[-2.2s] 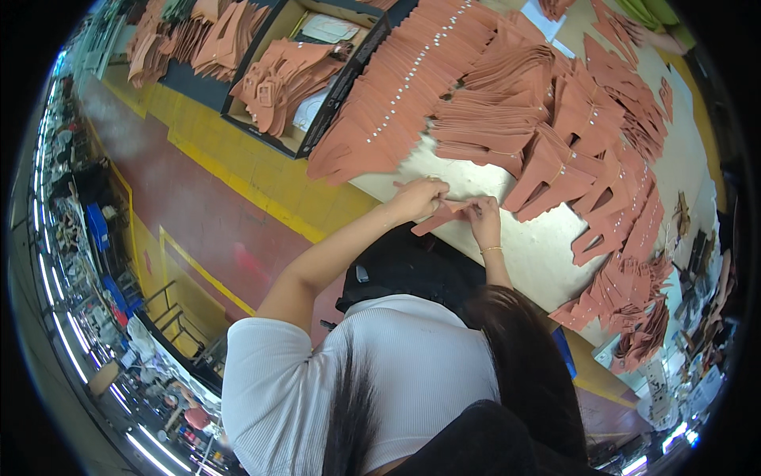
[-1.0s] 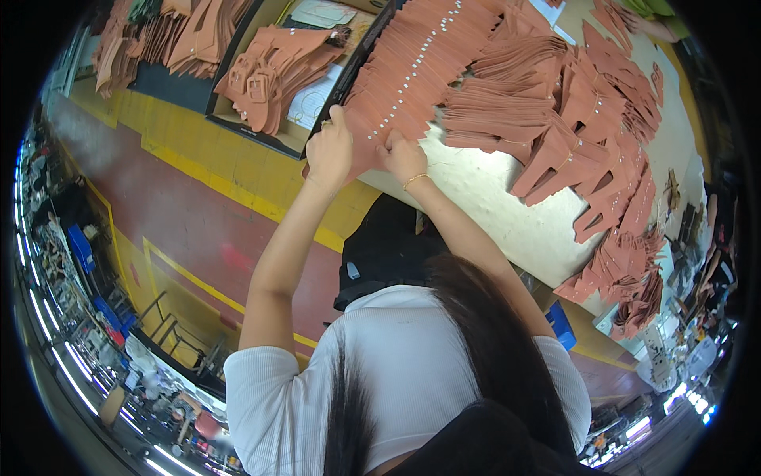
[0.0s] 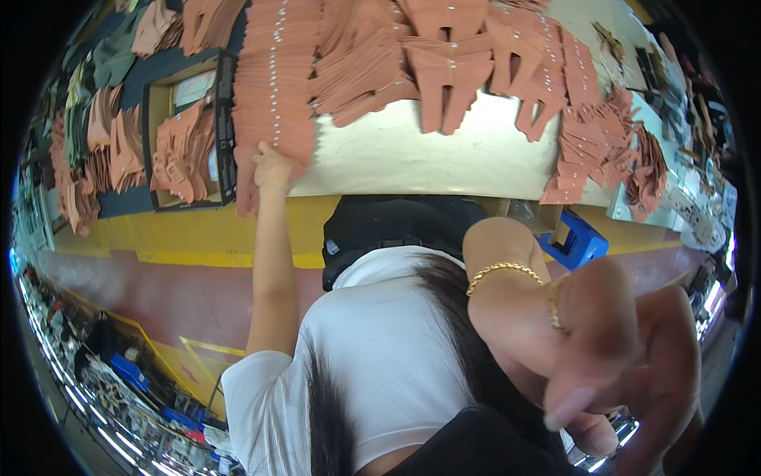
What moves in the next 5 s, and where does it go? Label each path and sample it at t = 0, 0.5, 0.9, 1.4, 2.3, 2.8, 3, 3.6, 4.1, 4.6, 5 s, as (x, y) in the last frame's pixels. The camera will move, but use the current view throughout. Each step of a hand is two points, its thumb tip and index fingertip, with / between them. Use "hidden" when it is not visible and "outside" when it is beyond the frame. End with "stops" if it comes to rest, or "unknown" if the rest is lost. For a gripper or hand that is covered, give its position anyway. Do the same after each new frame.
tied bundle of salmon leather pieces: (517, 48) (517, 48) (517, 48) (517, 48) (504, 57) (528, 111) (448, 124) (363, 110) stops
tied bundle of salmon leather pieces: hidden hidden hidden (512, 22) (512, 22) (512, 22) (512, 22) (512, 22) (499, 34) (490, 41) (506, 33)
left hand: (283, 159)/(265, 150) (273, 160)/(256, 153) (301, 146)/(287, 146) (403, 158)/(395, 144) (409, 143)/(400, 128) (442, 154)/(428, 112) (433, 160)/(414, 103) (355, 125)/(342, 98) (364, 134)/(346, 94) (369, 129)/(336, 83) (373, 126)/(344, 86)

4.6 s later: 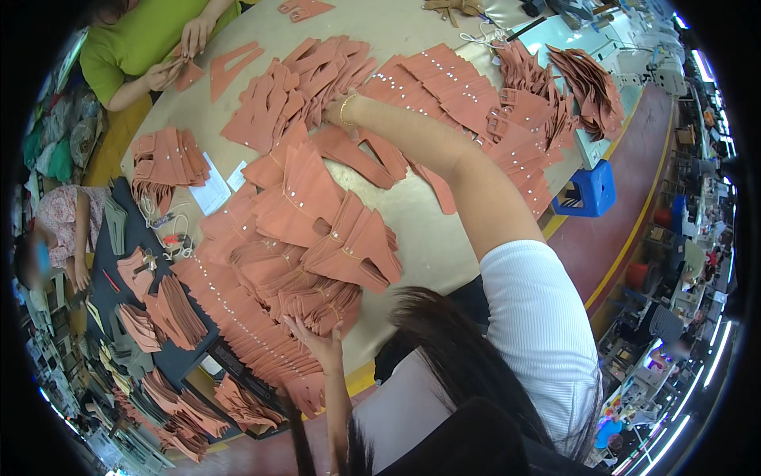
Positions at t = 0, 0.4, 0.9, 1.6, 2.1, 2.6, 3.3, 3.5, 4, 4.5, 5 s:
tied bundle of salmon leather pieces: (363, 149) (362, 153) (385, 281) (341, 329) (350, 335) stops
left hand: (342, 322)/(294, 316) (343, 317)/(300, 311) (325, 323)/(289, 311) (350, 336)/(324, 326) (348, 331)/(318, 329) (394, 382)/(383, 386) (393, 424)/(393, 420) (372, 424)/(372, 421) (297, 432)/(295, 429) (214, 410)/(219, 402) (212, 392)/(230, 386)
right hand: (359, 141)/(328, 121) (366, 141)/(357, 130) (422, 273)/(406, 238) (356, 325)/(346, 302) (399, 315)/(401, 306) (401, 357)/(394, 350) (356, 445)/(349, 439) (332, 451)/(325, 446) (258, 459)/(252, 453) (241, 445)/(236, 437) (187, 407)/(181, 400)

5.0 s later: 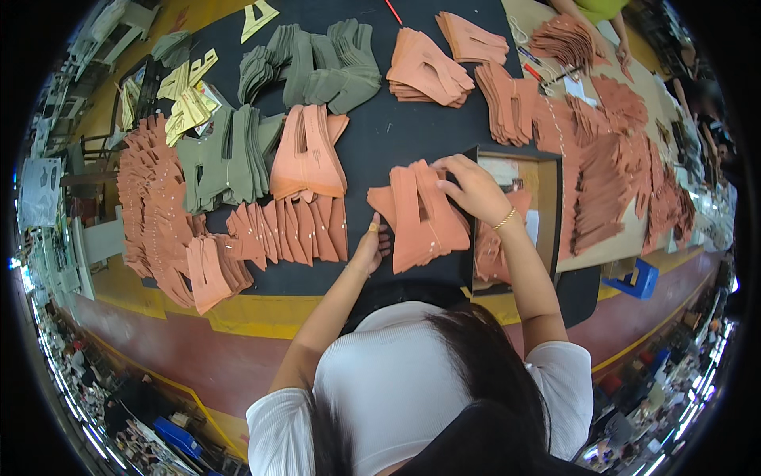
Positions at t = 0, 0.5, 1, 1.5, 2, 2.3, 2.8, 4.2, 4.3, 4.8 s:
thick stack of peach leather uppers: (420, 214) (411, 216) (406, 207) (493, 95) (522, 100) (526, 97) (532, 95) stops
fanned row of small salmon leather pieces: (288, 231) (288, 231) (288, 231) (288, 231) (288, 231) (288, 231) (288, 231) (288, 231) (292, 231) (365, 227)
left hand: (375, 214)/(388, 227) (377, 208)/(402, 217) (370, 198)/(396, 198) (442, 79)/(473, 92) (498, 89)/(502, 97) (456, 134)/(449, 132) (358, 290)/(350, 285) (274, 199)/(264, 198) (276, 200)/(266, 202) (335, 214)/(324, 224)
right hand: (440, 184)/(439, 168) (421, 221)/(444, 186) (413, 210)/(432, 184) (509, 105)/(536, 77) (535, 92)/(546, 81) (538, 90)/(563, 78) (435, 177)/(436, 151) (337, 230)/(345, 217) (341, 230)/(349, 219) (410, 201)/(413, 186)

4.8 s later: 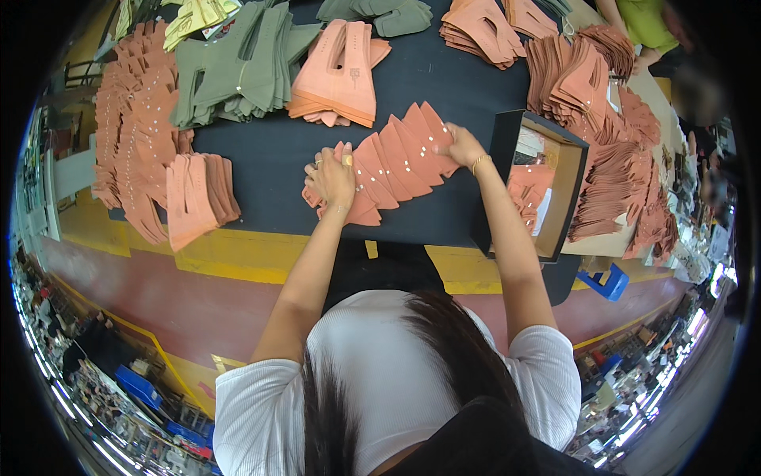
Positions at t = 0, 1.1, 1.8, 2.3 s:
fanned row of small salmon leather pieces: (386, 165) (464, 140) (419, 145) (419, 145)
left hand: (349, 147)/(332, 157) (422, 113)/(419, 112) (318, 248)/(315, 230) (212, 295)/(214, 293)
right hand: (432, 149)/(436, 135) (472, 95)/(471, 72) (296, 275)/(287, 260) (197, 310)/(191, 302)

